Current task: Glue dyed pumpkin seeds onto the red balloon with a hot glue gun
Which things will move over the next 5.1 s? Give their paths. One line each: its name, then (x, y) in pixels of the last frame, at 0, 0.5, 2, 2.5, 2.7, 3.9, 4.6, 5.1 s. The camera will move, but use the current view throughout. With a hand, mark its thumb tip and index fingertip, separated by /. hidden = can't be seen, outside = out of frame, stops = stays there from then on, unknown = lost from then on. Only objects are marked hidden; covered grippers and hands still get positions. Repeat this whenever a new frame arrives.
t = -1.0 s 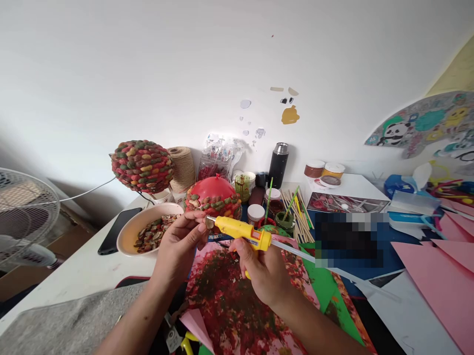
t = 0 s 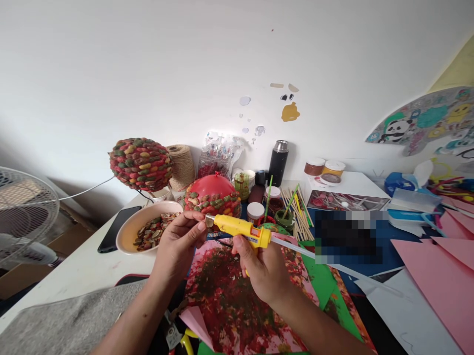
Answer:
small dyed seed shell: (209, 222) (209, 222) (204, 218) (204, 217) (202, 217) stops
left hand: (207, 222)/(202, 220) (206, 223)/(202, 221) (202, 221)/(198, 219) (199, 219)/(197, 217) (198, 219)/(195, 217) stops
right hand: (235, 235)/(236, 258) (235, 234)/(238, 258) (230, 239)/(235, 261) (229, 239)/(238, 267) (227, 241)/(238, 270) (228, 239)/(240, 267) (228, 239)/(238, 263) (229, 239)/(237, 261)

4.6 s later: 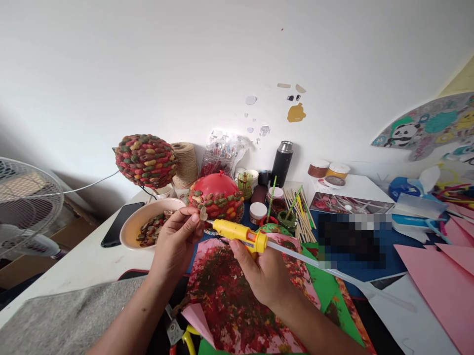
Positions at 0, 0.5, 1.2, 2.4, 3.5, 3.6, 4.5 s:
yellow hot glue gun: (236, 232) (237, 230) (238, 230) (239, 229) (282, 199) (285, 197) (271, 202)
small dyed seed shell: (203, 213) (204, 213) (204, 215) (205, 215) (209, 184) hidden hidden
left hand: (200, 215)/(196, 215) (199, 215)/(196, 215) (200, 216)/(197, 216) (201, 217)/(197, 216) (208, 188)/(203, 184) (221, 191)/(220, 190) (230, 192)/(229, 194)
right hand: (232, 238)/(240, 263) (233, 238)/(239, 260) (234, 237)/(239, 258) (235, 237)/(241, 261) (283, 202)/(263, 220) (285, 200)/(265, 218) (270, 208)/(258, 222)

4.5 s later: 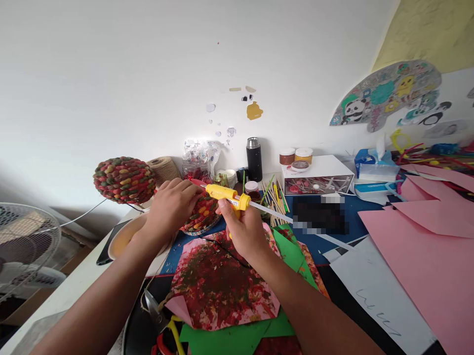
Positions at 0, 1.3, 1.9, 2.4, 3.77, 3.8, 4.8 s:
yellow hot glue gun: (224, 194) (217, 200) (216, 200) (217, 201) (224, 200) (224, 200) (223, 207)
left hand: (198, 193)/(200, 195) (192, 195)/(198, 194) (193, 194)/(201, 191) (193, 194)/(200, 193) (177, 195)/(185, 195) (175, 196)/(184, 195) (157, 306)/(162, 311)
right hand: (220, 199)/(219, 214) (212, 206)/(214, 224) (211, 208)/(215, 224) (212, 207)/(213, 221) (216, 206)/(218, 217) (216, 206)/(218, 217) (215, 211)/(219, 224)

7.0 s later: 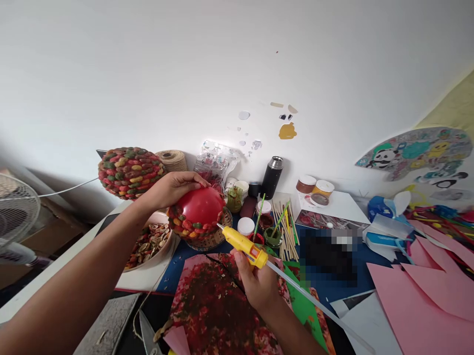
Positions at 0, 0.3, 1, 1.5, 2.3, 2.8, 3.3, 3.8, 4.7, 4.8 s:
yellow hot glue gun: (243, 245) (242, 247) (232, 257) (232, 259) (228, 263) (223, 268) (225, 269) (223, 271) (205, 286) (206, 285)
red balloon partly covered in seeds: (199, 213) (207, 218) (206, 219) (207, 218) (208, 216) (205, 220) (208, 217) stops
left hand: (206, 184)/(206, 189) (211, 190)/(211, 196) (211, 191)/(214, 197) (182, 204)/(186, 199) (209, 190)/(210, 193) (209, 195)/(214, 193) (141, 214)/(143, 213) (146, 248)/(148, 256) (140, 233)/(145, 231) (138, 233)/(144, 231)
right hand: (238, 251)/(232, 257) (235, 252)/(228, 260) (224, 263)/(222, 269) (224, 266)/(219, 270) (224, 269)/(223, 275) (219, 276)/(221, 282) (219, 275)/(219, 280) (216, 279)/(217, 283) (201, 293)/(207, 293) (200, 293)/(208, 293)

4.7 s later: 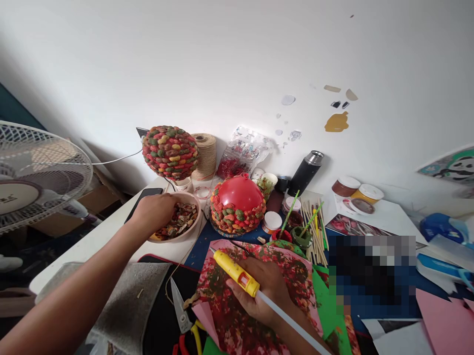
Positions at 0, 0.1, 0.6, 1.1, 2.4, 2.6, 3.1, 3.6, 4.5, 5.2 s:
yellow hot glue gun: (234, 271) (235, 271) (230, 273) (230, 273) (229, 272) (228, 271) (241, 261) (255, 252) (244, 256) (244, 255)
small dyed seed shell: hidden hidden hidden hidden hidden hidden (192, 228) (236, 259) (232, 266) (231, 262)
left hand: (171, 208)/(174, 207) (169, 209)/(173, 208) (171, 207)/(173, 210) (176, 205)/(173, 208) (173, 207)/(176, 205) (173, 207)/(174, 205) (192, 226)/(191, 221) (237, 259)/(233, 253) (238, 263)/(235, 254) (231, 262)/(226, 256)
right hand: (231, 277)/(234, 278) (230, 278)/(235, 278) (226, 280)/(227, 271) (225, 281)/(230, 277) (225, 281)/(233, 281) (223, 283)/(227, 273) (235, 270)/(237, 275) (241, 261)/(241, 259) (235, 262)/(233, 257) (239, 261)/(236, 258)

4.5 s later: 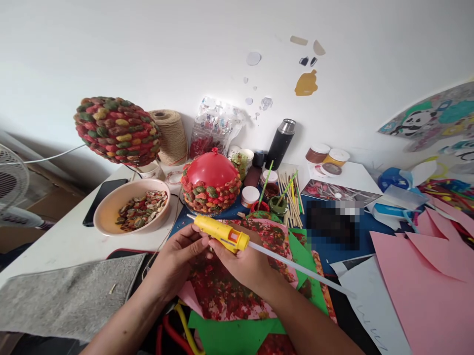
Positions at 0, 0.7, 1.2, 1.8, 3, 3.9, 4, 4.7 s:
yellow hot glue gun: (220, 232) (220, 231) (222, 231) (222, 228) (252, 208) (243, 214) (241, 214) (238, 216)
small dyed seed shell: (207, 244) (206, 240) (191, 238) (198, 253) (212, 260) (197, 196) stops
pale shell fragment: hidden (210, 248) (213, 249) hidden (217, 267) stops
left hand: (211, 239)/(211, 232) (205, 239)/(202, 236) (188, 234)/(187, 229) (196, 257)/(202, 242) (210, 262)/(217, 241) (193, 197)/(190, 187) stops
right hand: (211, 239)/(208, 235) (215, 238)/(211, 236) (214, 239)/(210, 239) (213, 243)/(215, 253) (259, 216)/(234, 224) (240, 226)/(237, 242) (236, 226)/(234, 239) (232, 227)/(239, 246)

